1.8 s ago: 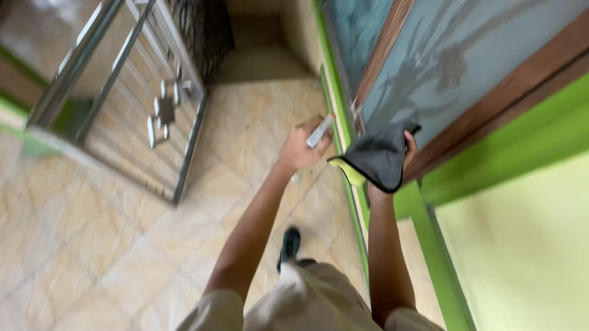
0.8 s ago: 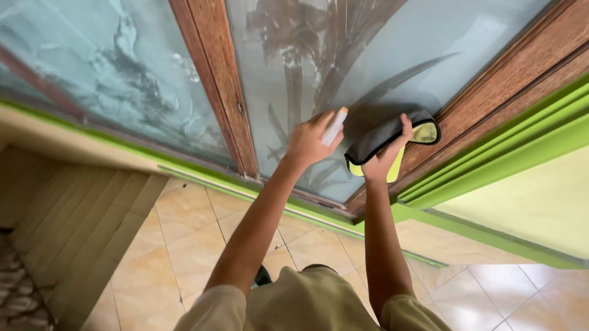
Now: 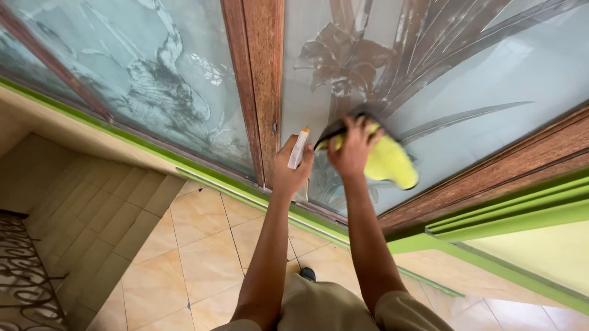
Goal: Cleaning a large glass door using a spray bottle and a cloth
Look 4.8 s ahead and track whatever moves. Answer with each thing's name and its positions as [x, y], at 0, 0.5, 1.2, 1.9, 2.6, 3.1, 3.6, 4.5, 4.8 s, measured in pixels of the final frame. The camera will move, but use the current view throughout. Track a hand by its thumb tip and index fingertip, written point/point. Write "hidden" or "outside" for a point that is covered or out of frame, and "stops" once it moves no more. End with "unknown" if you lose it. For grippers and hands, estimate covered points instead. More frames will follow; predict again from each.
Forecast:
clear spray bottle with orange nozzle: [297, 154] [313, 146] [283, 140] [241, 122] [345, 158] [434, 183] [441, 181] [395, 181] [387, 170]
grey and yellow cloth: [377, 152] [368, 144] [358, 153] [319, 123] [384, 184] [409, 206] [442, 203] [399, 197] [405, 172]
left hand: [309, 147]/[309, 152] [328, 135]/[328, 143] [297, 131]/[298, 134] [254, 118]/[255, 122] [356, 158]/[353, 161] [442, 190]/[435, 179] [448, 188]/[446, 175] [384, 182]/[404, 169] [380, 156]/[386, 155]
right hand: [334, 141]/[346, 115] [329, 135]/[345, 117] [341, 139]/[353, 135] [296, 120]/[296, 109] [362, 176]/[373, 175] [425, 196]/[449, 195] [442, 192]/[451, 184] [380, 198]/[414, 183] [370, 157]/[393, 156]

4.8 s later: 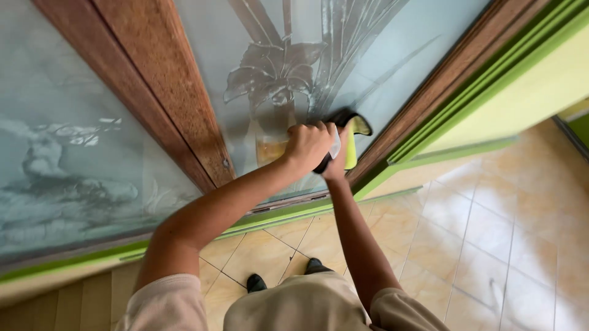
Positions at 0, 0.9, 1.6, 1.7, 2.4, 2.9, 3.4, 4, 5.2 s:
clear spray bottle with orange nozzle: [331, 144] [248, 180] [192, 219] [186, 221] [213, 212] [221, 266] [226, 261] [212, 217] [319, 143]
grey and yellow cloth: [347, 138] [285, 131] [267, 157] [267, 159] [264, 173] [229, 178] [247, 179] [281, 154] [356, 138]
left hand: [318, 135]/[322, 133] [249, 159]/[255, 162] [181, 200]/[185, 199] [178, 202]/[179, 201] [170, 200]/[183, 195] [178, 260]/[191, 249] [192, 245]/[202, 241] [208, 194]/[211, 196] [328, 135]/[322, 138]
right hand: [312, 143]/[328, 129] [254, 151]/[245, 139] [242, 179]/[223, 166] [241, 175]/[220, 166] [245, 195]/[240, 189] [216, 205]/[196, 199] [241, 210]/[214, 207] [269, 168]/[244, 166] [356, 114]/[349, 106]

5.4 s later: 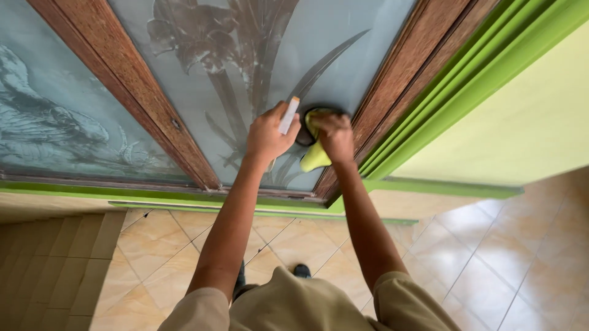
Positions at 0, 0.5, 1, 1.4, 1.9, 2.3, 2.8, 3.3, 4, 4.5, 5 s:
clear spray bottle with orange nozzle: [286, 120] [319, 130] [361, 142] [306, 140] [274, 135] [260, 134] [255, 133] [264, 140] [230, 168] [181, 169] [152, 129]
grey and yellow cloth: [318, 136] [332, 147] [330, 169] [339, 156] [341, 145] [316, 151] [327, 147] [332, 135] [257, 121] [244, 129] [234, 135]
left hand: [298, 118]/[290, 118] [311, 131]/[319, 116] [355, 134]/[368, 123] [314, 137]/[308, 134] [284, 133]/[282, 134] [271, 129]/[270, 132] [263, 127]/[263, 130] [274, 132]/[274, 133] [238, 154]/[232, 158] [184, 154]/[185, 159] [161, 125]/[151, 121]
right hand: [322, 119]/[310, 122] [344, 138]/[369, 122] [354, 143]/[368, 136] [351, 149]/[370, 128] [344, 132]/[380, 121] [323, 150]/[351, 133] [335, 145]/[363, 126] [310, 133]/[317, 121] [243, 142]/[218, 114] [231, 142]/[217, 120] [229, 146]/[218, 136]

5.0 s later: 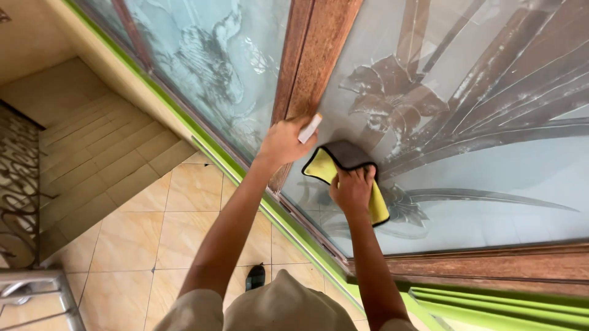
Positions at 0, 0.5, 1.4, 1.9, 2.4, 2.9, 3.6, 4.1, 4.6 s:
clear spray bottle with orange nozzle: [307, 132] [293, 136] [252, 154] [285, 154] [346, 186] [373, 239] [379, 266] [360, 237] [292, 147]
grey and yellow cloth: [348, 173] [325, 166] [310, 170] [325, 176] [366, 214] [397, 250] [414, 258] [409, 252] [335, 176]
left hand: [317, 135]/[311, 125] [298, 142]/[292, 123] [261, 131]/[265, 125] [298, 138]/[300, 137] [362, 183]/[363, 183] [392, 239]/[391, 243] [394, 271]/[390, 275] [374, 244]/[372, 248] [308, 149]/[306, 150]
right hand: [337, 178]/[335, 164] [319, 177]/[316, 157] [302, 175]/[299, 160] [316, 177]/[316, 168] [353, 213]/[357, 203] [385, 253]/[397, 237] [401, 266]/[433, 257] [410, 259]/[433, 253] [311, 162]/[322, 149]

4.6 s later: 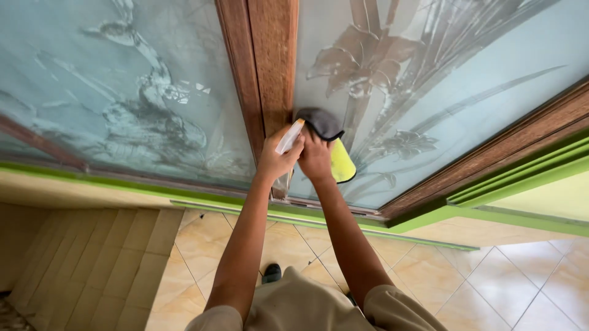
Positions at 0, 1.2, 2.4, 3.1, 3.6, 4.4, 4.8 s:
clear spray bottle with orange nozzle: [287, 145] [469, 160] [360, 145] [314, 184] [286, 180] [296, 198] [330, 202]
grey and yellow cloth: [328, 143] [445, 176] [390, 159] [377, 157] [348, 153] [318, 154] [341, 156]
left hand: [302, 137]/[301, 139] [463, 166]/[468, 150] [372, 135]/[374, 136] [319, 172]/[320, 170] [288, 166]/[289, 165] [289, 178]/[289, 172] [320, 183]/[325, 182]
right hand: [299, 146]/[300, 127] [437, 167]/[457, 152] [365, 164]/[361, 147] [352, 170]/[350, 149] [322, 167]/[317, 143] [311, 162]/[297, 150] [322, 164]/[303, 152]

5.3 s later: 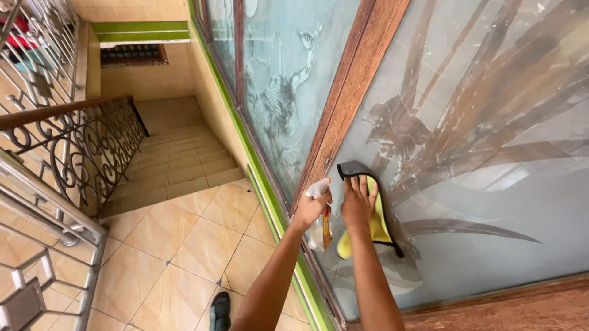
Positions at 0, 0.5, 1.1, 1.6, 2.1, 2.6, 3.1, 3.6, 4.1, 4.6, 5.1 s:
clear spray bottle with orange nozzle: [319, 214] [318, 210] [326, 192] [347, 198] [417, 248] [445, 290] [445, 278] [391, 225] [350, 184] [324, 166] [315, 157]
grey and yellow cloth: [366, 208] [382, 233] [397, 248] [410, 276] [416, 297] [426, 319] [441, 330] [413, 273] [377, 229] [356, 209] [352, 204]
left hand: [330, 193]/[332, 196] [328, 189]/[331, 190] [338, 178]/[342, 174] [364, 196]/[365, 193] [422, 258]/[427, 258] [458, 300]/[449, 298] [461, 292]/[453, 287] [403, 228]/[400, 229] [362, 184]/[358, 188] [334, 167]/[331, 169] [324, 157]/[322, 159]
right hand: [350, 201]/[349, 175] [364, 229]/[365, 198] [367, 235]/[373, 216] [396, 269]/[419, 252] [421, 294]/[460, 291] [422, 308]/[462, 316] [433, 306]/[456, 301] [401, 265]/[420, 242] [362, 228]/[378, 202] [340, 207]/[352, 182] [337, 203]/[345, 179]

